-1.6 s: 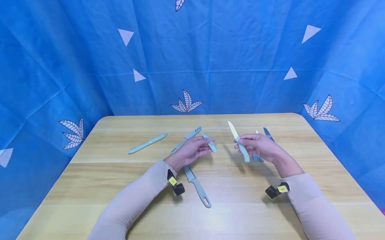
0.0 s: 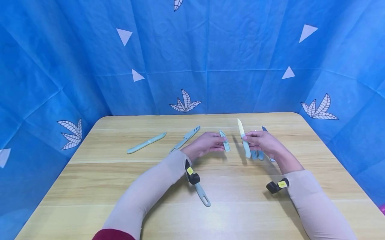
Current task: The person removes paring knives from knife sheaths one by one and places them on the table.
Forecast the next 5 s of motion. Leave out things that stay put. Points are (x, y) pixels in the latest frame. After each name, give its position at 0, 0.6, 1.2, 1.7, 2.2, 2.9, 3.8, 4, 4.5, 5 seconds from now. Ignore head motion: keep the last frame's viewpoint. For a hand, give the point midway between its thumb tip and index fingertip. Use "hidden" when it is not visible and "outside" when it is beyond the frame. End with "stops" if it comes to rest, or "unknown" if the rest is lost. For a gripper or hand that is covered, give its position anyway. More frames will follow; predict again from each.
small pale blue sheath: (225, 141) (229, 142) (232, 144) (234, 146) stops
left hand: (225, 141) (229, 143) (232, 146) (233, 147) (235, 147) (233, 149) (230, 148) (227, 146) (219, 145) (213, 147)

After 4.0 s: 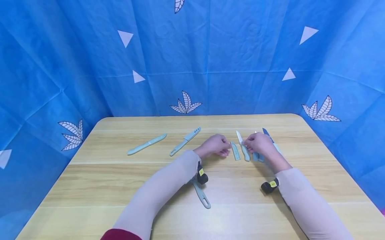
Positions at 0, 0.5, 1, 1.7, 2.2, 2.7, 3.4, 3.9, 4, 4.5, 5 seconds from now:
left hand: (228, 148) (220, 146) (213, 149) (201, 154) (199, 159) (196, 165) (192, 170) (191, 172) (191, 172) (188, 175) (188, 177)
right hand: (242, 144) (243, 139) (236, 141) (225, 146) (214, 157) (205, 166) (199, 176) (199, 179) stops

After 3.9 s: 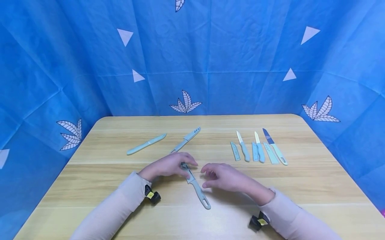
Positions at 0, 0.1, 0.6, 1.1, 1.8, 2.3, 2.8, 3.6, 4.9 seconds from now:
long paring knife with slotted mint handle: (195, 183) (195, 183) (194, 183) (196, 183) (199, 181) (201, 179) (202, 175) (207, 173) (209, 163)
wide mint sheath with vent slots: (187, 172) (187, 172) (187, 172) (187, 173) (188, 173) (189, 173) (190, 170) (193, 169) (197, 156)
left hand: (192, 172) (191, 173) (188, 176) (188, 177) (190, 178) (190, 177) (191, 173) (195, 171) (193, 149)
right hand: (199, 180) (199, 181) (200, 182) (200, 182) (202, 190) (206, 184) (206, 180) (203, 176) (207, 165)

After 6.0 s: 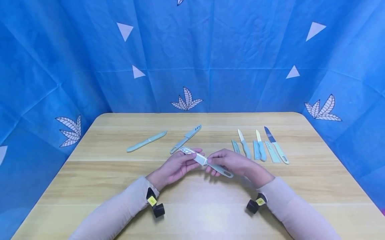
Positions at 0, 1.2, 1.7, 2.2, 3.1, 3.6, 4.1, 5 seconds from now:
long paring knife with slotted mint handle: (207, 162) (209, 162) (211, 162) (213, 162) (216, 161) (219, 162) (221, 160) (226, 154)
wide mint sheath with vent slots: (194, 155) (195, 156) (192, 154) (191, 153) (187, 150) (186, 149) (184, 148) (182, 145)
left hand: (195, 153) (196, 153) (194, 152) (193, 150) (189, 147) (187, 146) (185, 144) (182, 141)
right hand: (205, 164) (206, 165) (208, 165) (209, 165) (214, 165) (216, 164) (219, 163) (225, 157)

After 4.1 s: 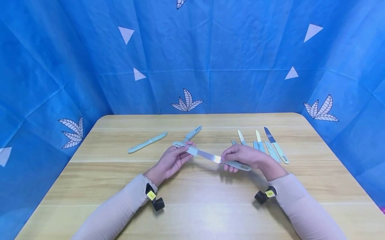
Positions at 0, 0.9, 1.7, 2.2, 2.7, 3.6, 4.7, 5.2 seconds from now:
long paring knife with slotted mint handle: (222, 160) (227, 154) (228, 142) (226, 140) (226, 140) (227, 141) (225, 141) (224, 144)
wide mint sheath with vent slots: (185, 148) (183, 145) (187, 142) (191, 139) (198, 140) (205, 139) (211, 141) (214, 144)
left hand: (186, 145) (183, 142) (186, 140) (191, 138) (197, 139) (203, 139) (209, 142) (212, 145)
right hand: (219, 163) (225, 157) (225, 145) (223, 141) (223, 140) (224, 139) (222, 141) (221, 143)

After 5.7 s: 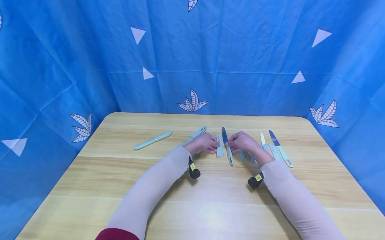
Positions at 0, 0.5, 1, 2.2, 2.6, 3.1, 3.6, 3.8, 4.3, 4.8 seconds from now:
left hand: (218, 147) (217, 149) (217, 149) (215, 143) (210, 136) (205, 130) (199, 131) (198, 131) (196, 136) (194, 135)
right hand: (225, 145) (225, 146) (226, 146) (225, 141) (221, 138) (216, 134) (214, 134) (213, 133) (209, 134) (207, 136)

